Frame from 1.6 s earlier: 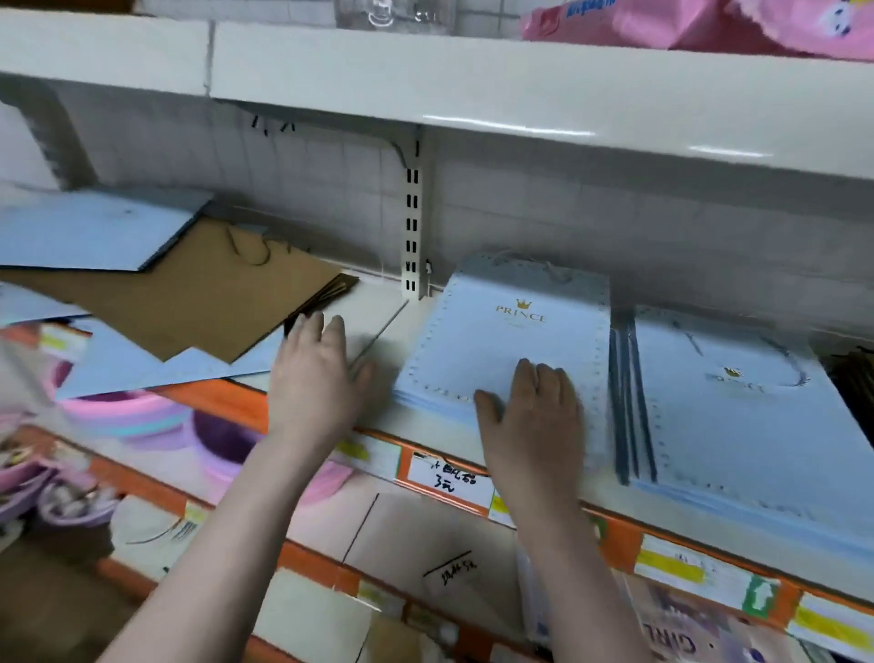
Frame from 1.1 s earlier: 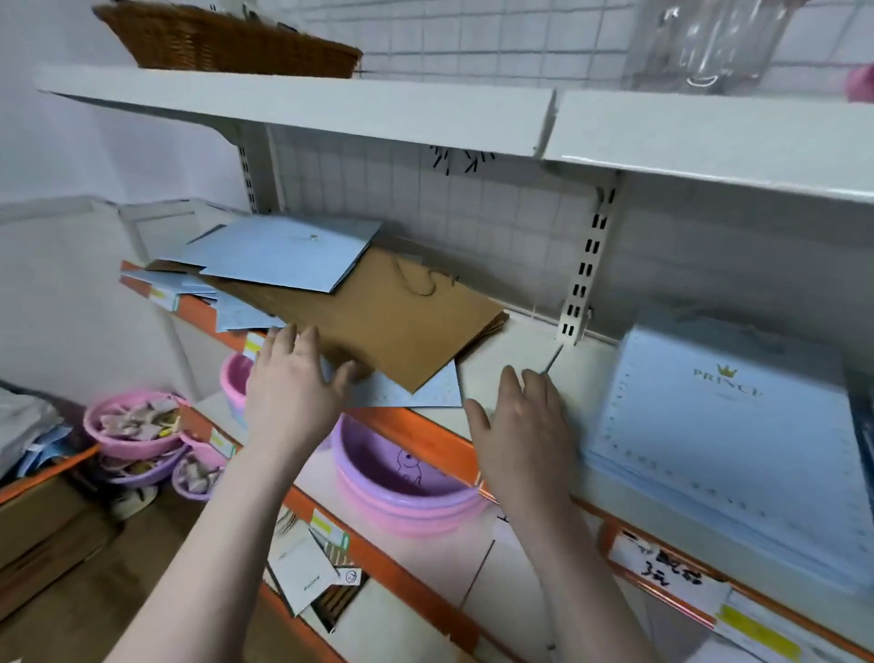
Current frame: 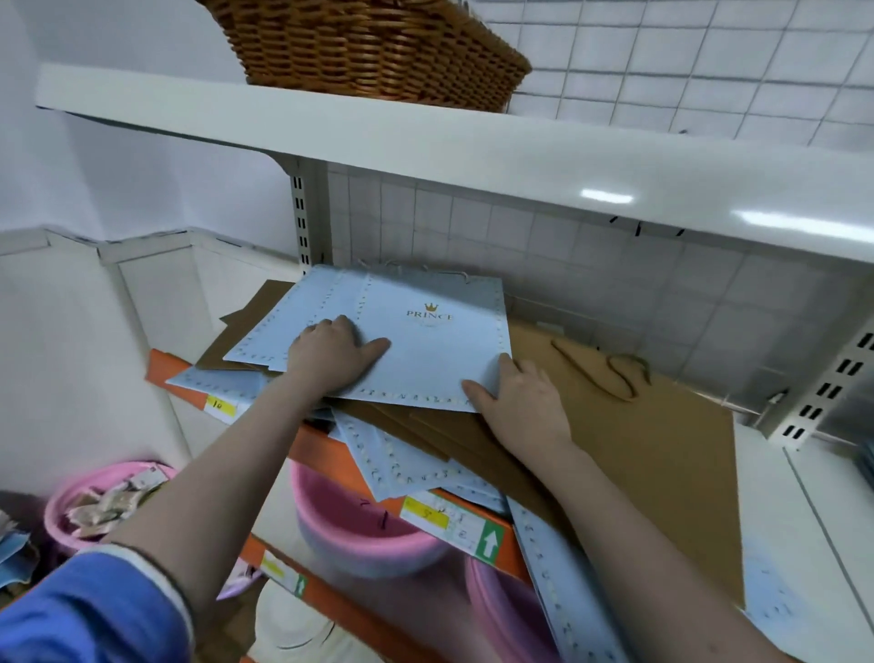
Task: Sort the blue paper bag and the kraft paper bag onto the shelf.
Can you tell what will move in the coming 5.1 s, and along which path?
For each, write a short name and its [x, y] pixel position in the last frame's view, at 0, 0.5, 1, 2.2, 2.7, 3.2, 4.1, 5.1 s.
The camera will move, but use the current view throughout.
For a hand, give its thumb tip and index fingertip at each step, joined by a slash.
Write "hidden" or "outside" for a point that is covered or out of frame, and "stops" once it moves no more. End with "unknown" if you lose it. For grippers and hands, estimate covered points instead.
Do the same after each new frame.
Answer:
light blue PRINCE paper bag: [426, 339] [429, 331] [509, 410] outside outside outside outside hidden
left hand: [389, 336]/[346, 340] [411, 333]/[368, 294] [465, 391]/[430, 371] outside outside outside outside outside
right hand: [467, 375]/[501, 355] [485, 363]/[513, 364] [610, 433]/[640, 402] unknown

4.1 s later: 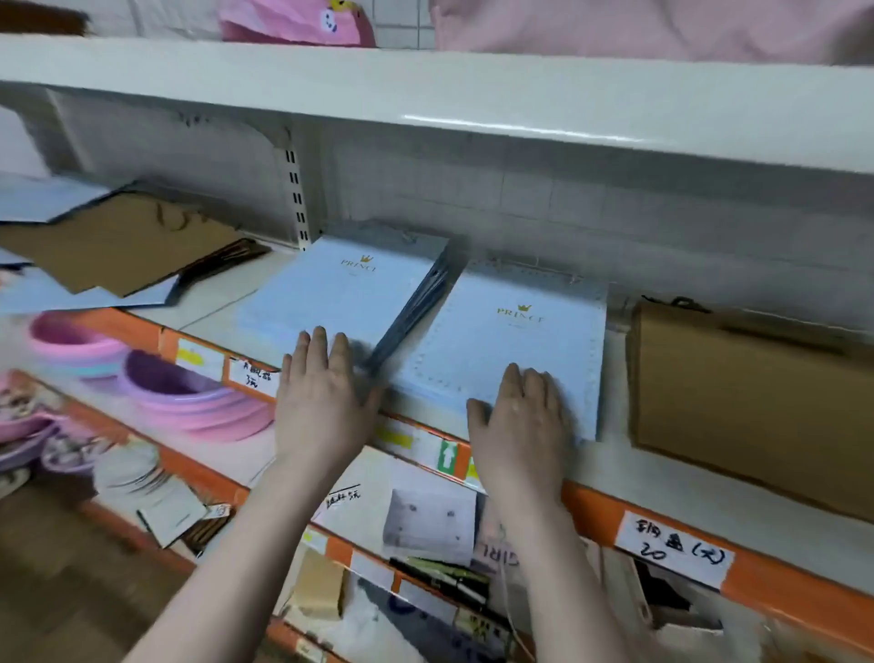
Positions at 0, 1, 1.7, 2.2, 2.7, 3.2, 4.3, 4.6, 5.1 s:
light blue PRINCE paper bag: [48, 198] [48, 198] [48, 198] [48, 198] [77, 205] [98, 214] [49, 219] [42, 238] [96, 303]
left hand: [374, 385]/[335, 337] outside outside outside outside [14, 204]/[10, 212] outside outside outside
right hand: [477, 393]/[516, 361] [28, 331]/[84, 298] [6, 209]/[46, 201] outside/[40, 199] [19, 206]/[63, 208] [45, 212]/[82, 207] [8, 202]/[53, 208] outside/[21, 212] outside/[22, 297]

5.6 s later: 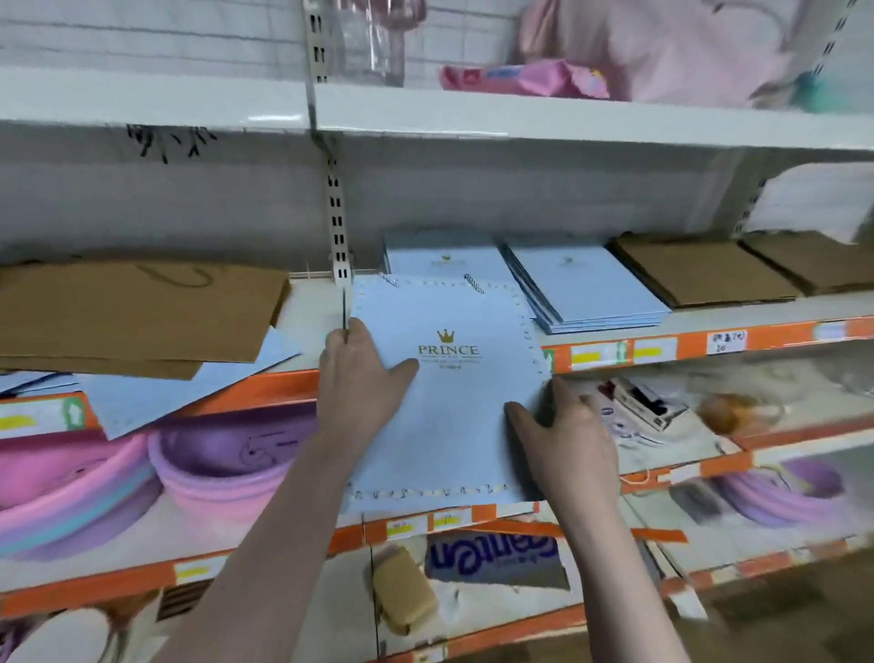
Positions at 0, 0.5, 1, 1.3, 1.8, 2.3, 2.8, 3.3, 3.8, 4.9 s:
light blue PRINCE paper bag: [445, 383] [555, 294] [583, 274] [588, 276] [581, 280] [582, 277] [570, 276] stops
left hand: [411, 356]/[367, 337] [531, 270]/[490, 247] [561, 261]/[527, 251] [565, 267]/[549, 268] [559, 272]/[531, 271] [560, 263]/[524, 255] [505, 281]/[469, 255] [280, 377]/[209, 360] [116, 357]/[34, 343] [113, 313]/[19, 316]
right hand: [514, 401]/[545, 398] [609, 300]/[630, 310] [626, 275]/[641, 276] [630, 278]/[637, 281] [623, 280]/[627, 279] [622, 274]/[630, 262] [561, 276]/[563, 256] [388, 345]/[403, 313] [260, 355]/[282, 329] [225, 311]/[258, 299]

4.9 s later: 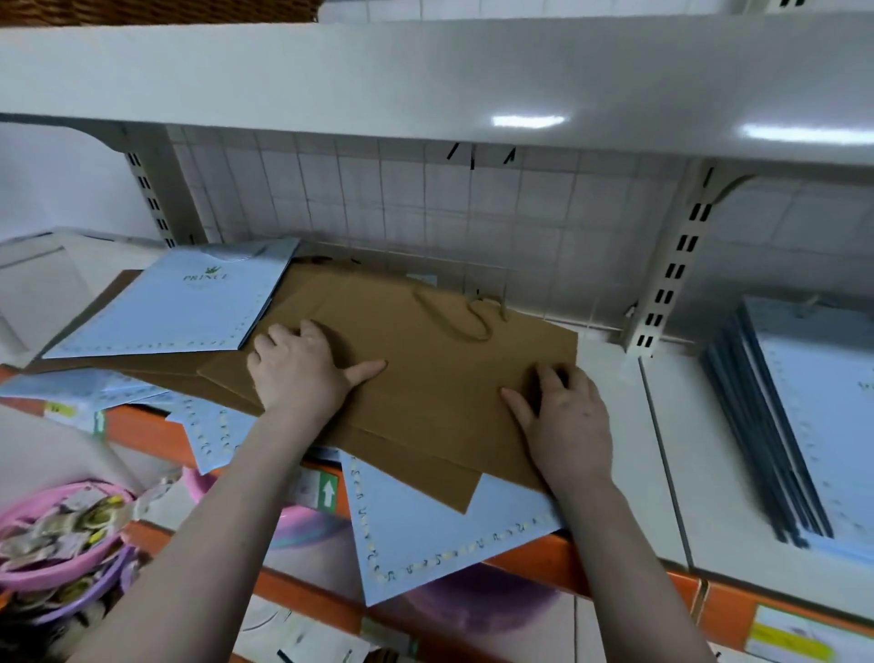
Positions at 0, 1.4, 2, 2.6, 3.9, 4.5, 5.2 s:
brown kraft paper bag with cord handle: [423, 372] [494, 357] [588, 578] outside outside hidden hidden
left hand: [383, 357]/[302, 338] [393, 329]/[341, 322] [458, 490]/[370, 440] outside/[692, 537] outside outside outside
right hand: [505, 386]/[540, 368] [613, 351]/[655, 331] [776, 578]/[820, 558] outside outside unknown

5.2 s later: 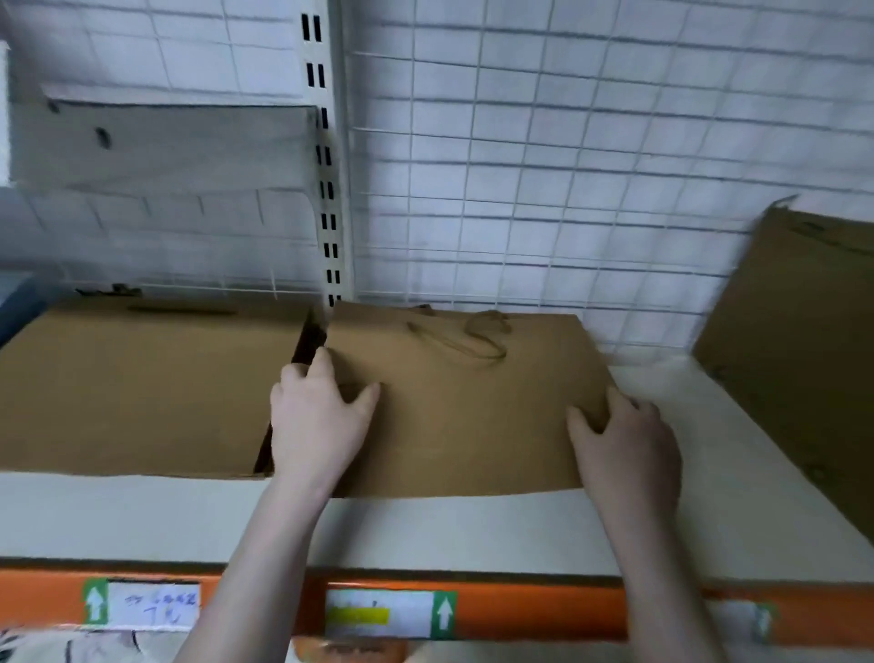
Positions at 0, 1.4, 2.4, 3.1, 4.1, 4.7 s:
brown kraft paper bag with cord handle: [464, 399] [479, 384] [324, 390] stops
left hand: [373, 379]/[324, 354] [398, 382]/[349, 350] unknown
right hand: [575, 401]/[610, 380] [550, 383]/[577, 367] outside outside outside outside

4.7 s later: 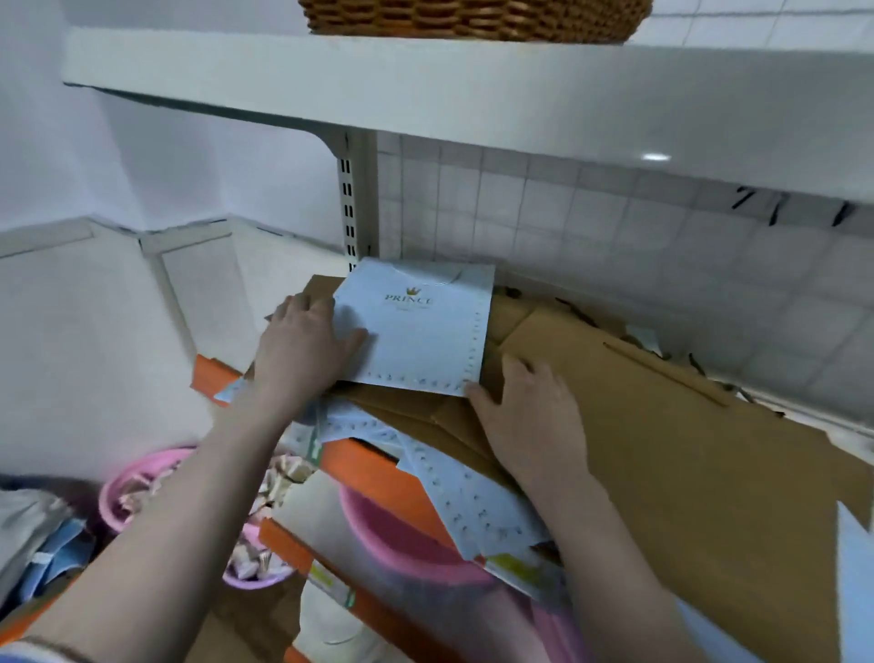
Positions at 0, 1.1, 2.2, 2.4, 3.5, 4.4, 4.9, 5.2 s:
light blue PRINCE paper bag with twisted handle: [407, 324] [351, 308] outside hidden hidden outside outside outside
left hand: [364, 327]/[326, 305] [302, 284]/[290, 242] outside outside outside outside outside outside
right hand: [470, 373]/[499, 359] [399, 338]/[444, 332] unknown

